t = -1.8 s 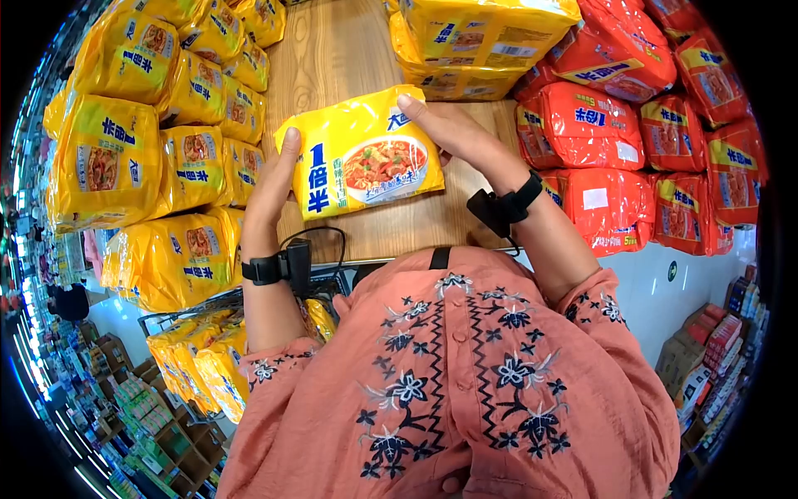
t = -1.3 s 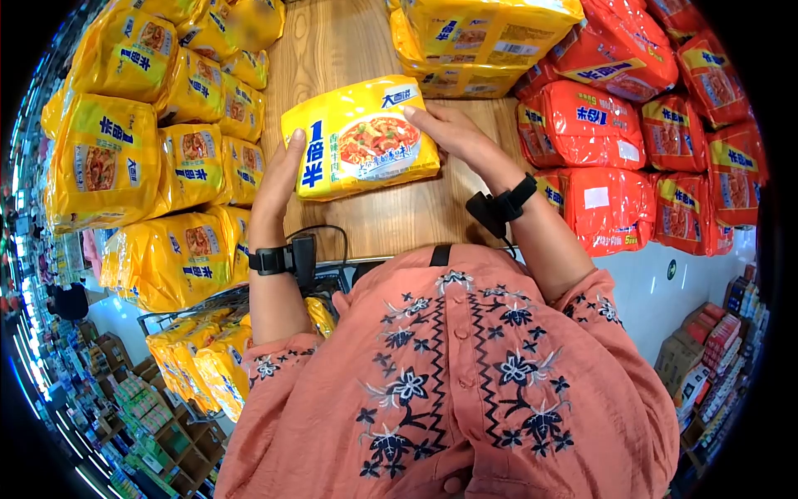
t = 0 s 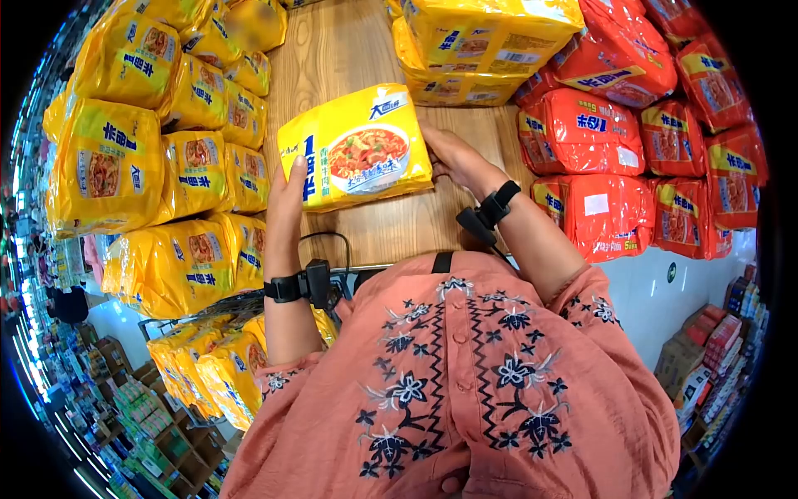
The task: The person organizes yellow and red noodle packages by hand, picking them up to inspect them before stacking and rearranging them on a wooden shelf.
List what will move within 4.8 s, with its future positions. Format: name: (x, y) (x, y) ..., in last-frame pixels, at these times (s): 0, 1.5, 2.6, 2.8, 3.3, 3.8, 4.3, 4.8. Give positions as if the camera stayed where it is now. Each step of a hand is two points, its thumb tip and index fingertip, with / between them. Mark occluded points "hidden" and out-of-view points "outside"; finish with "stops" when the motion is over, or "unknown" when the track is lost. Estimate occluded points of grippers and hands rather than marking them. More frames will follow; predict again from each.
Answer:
yellow noodle multipack: (355, 147) (368, 139) (332, 163) (352, 159) (408, 166) (445, 171) (440, 176) (445, 178)
left hand: (299, 156)/(305, 156) (293, 139)/(336, 133) (253, 173)/(273, 162) (270, 171)/(297, 166) (318, 172)/(341, 165) (360, 189)/(371, 180) (359, 195)/(364, 183) (359, 185)/(374, 176)
right hand: (417, 117)/(402, 147) (408, 144)/(425, 145) (392, 141)/(385, 153) (414, 140)/(408, 156) (478, 163)/(468, 177) (518, 174)/(507, 182) (516, 180)/(507, 184) (518, 181)/(507, 182)

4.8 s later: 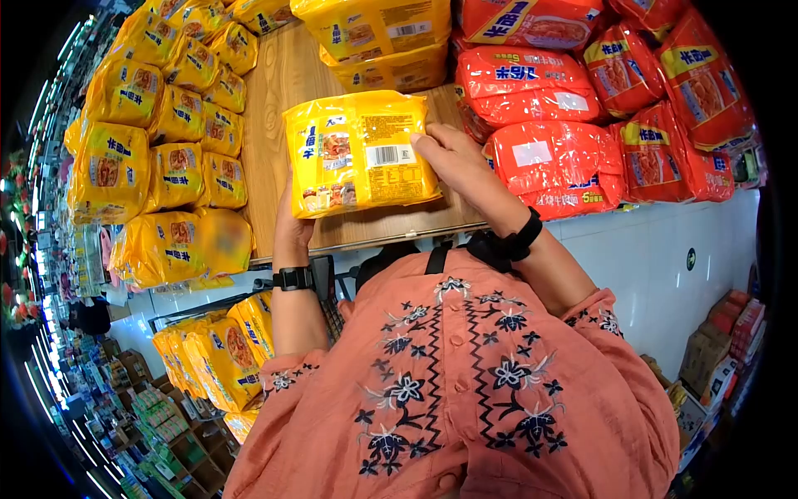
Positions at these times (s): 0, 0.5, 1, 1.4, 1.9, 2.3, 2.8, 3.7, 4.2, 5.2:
yellow noodle multipack: (360, 152) (360, 154) (356, 158) (366, 150) (369, 149) (393, 107) (391, 106) (340, 153) (338, 137) (402, 103)
left hand: (293, 170)/(312, 163) (293, 170)/(312, 162) (303, 168)/(310, 155) (316, 167)/(317, 155) (321, 181)/(334, 174) (346, 122)/(360, 120) (342, 132)/(351, 126) (311, 189)/(321, 211) (263, 152)/(285, 150) (343, 111)/(363, 118)
right hand: (416, 137)/(419, 145) (415, 140)/(414, 143) (420, 156)/(412, 141) (423, 162)/(424, 142) (428, 158)/(439, 117) (446, 128)/(463, 91) (439, 136)/(446, 113) (352, 135)/(361, 102) (416, 134)/(427, 121) (429, 142)/(436, 111)

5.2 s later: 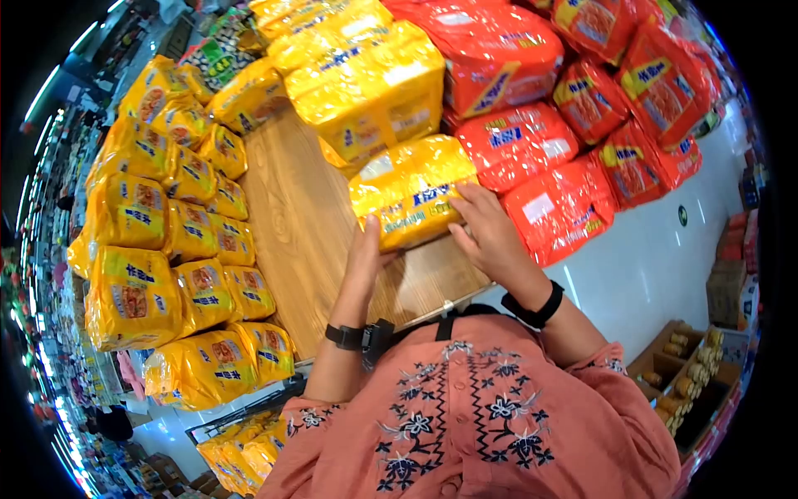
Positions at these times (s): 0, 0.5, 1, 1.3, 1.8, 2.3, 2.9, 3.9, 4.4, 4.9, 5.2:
yellow noodle multipack: (249, 96) (249, 96) (247, 91) (248, 89) (250, 89) (261, 116) (298, 251) (344, 322) (330, 308) stops
left hand: (370, 213)/(382, 212) (280, 177)/(290, 183) (251, 94)/(236, 90) (247, 91)/(241, 94) (243, 94)/(242, 92) (253, 119)/(253, 119) (289, 266)/(286, 266) (299, 338)/(289, 323) (295, 332)/(299, 315) (295, 325)/(300, 309) (293, 326)/(304, 313)
right hand: (457, 228)/(458, 199) (449, 203)/(450, 188) (415, 188)/(410, 185) (411, 190)/(406, 185) (417, 204)/(415, 199) (405, 221)/(403, 215) (420, 271)/(418, 267) (386, 297)/(376, 273) (371, 288)/(358, 269) (372, 281)/(360, 264) (370, 278)/(361, 272)

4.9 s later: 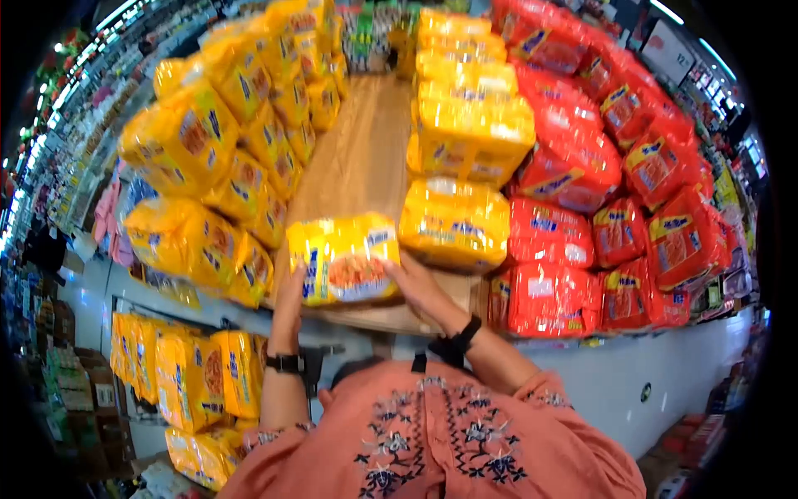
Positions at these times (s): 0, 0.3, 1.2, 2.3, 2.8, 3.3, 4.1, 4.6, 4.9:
yellow noodle multipack: (344, 259) (344, 258) (346, 255) (345, 255) (339, 267) (361, 268) (441, 306) (445, 318) (418, 311)
left hand: (300, 260)/(308, 254) (298, 259)/(309, 259) (287, 258)/(304, 259) (283, 246)/(306, 247) (264, 255)/(275, 247) (305, 293)/(296, 259) (411, 348)/(403, 310) (373, 338)/(371, 292) (311, 296)/(338, 274)
right hand: (388, 264)/(384, 248) (391, 258)/(382, 254) (396, 253)/(385, 261) (396, 244)/(382, 251) (395, 246)/(370, 254) (417, 254)/(387, 257) (475, 282)/(442, 283) (497, 289)/(465, 289) (494, 317)/(468, 299)

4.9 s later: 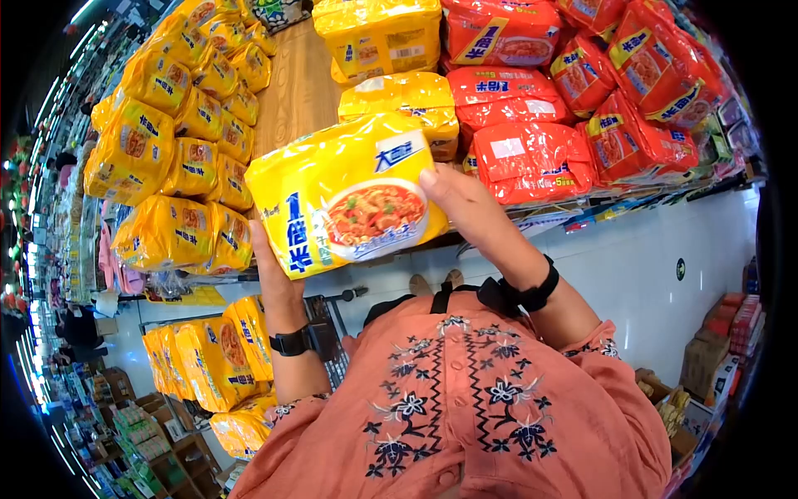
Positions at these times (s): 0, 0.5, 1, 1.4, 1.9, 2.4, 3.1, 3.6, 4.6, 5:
yellow noodle multipack: (348, 196) (311, 198) (303, 201) (343, 200) (392, 183) (403, 182) (409, 181) stops
left hand: (250, 222)/(277, 196) (285, 215)/(316, 184) (300, 220)/(331, 190) (282, 210)/(311, 187) (309, 182)/(337, 170) (337, 182)/(351, 173) (339, 155)/(358, 137) (324, 172)/(335, 166) (85, 145)/(80, 143) (106, 134)/(103, 135)
right hand: (426, 173)/(406, 170) (334, 313)/(322, 255) (338, 306)/(316, 259) (388, 235)/(382, 199) (448, 182)/(437, 179) (449, 186)/(445, 176) (459, 212)/(467, 186) (455, 192)/(454, 183) (447, 181)/(437, 177) (436, 182)/(427, 181)

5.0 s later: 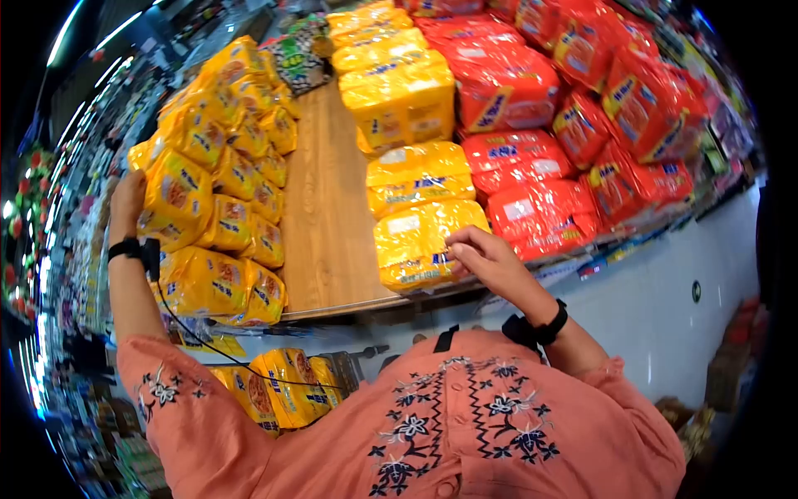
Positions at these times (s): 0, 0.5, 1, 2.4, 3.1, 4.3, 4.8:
yellow noodle multipack: (175, 197) (176, 199) (155, 170) (433, 150) (449, 159) (495, 164) (499, 166)
left hand: (144, 178)/(141, 179) (150, 180)/(148, 180) (91, 154)/(91, 149) (397, 193)/(391, 163) (429, 209)/(408, 179) (507, 242)/(464, 211) (487, 228)/(469, 225)
right hand: (457, 248)/(449, 246) (448, 247)/(440, 246) (398, 226)/(395, 203) (500, 156)/(461, 148) (526, 167)/(494, 156) (559, 179)/(532, 160) (576, 178)/(544, 157)

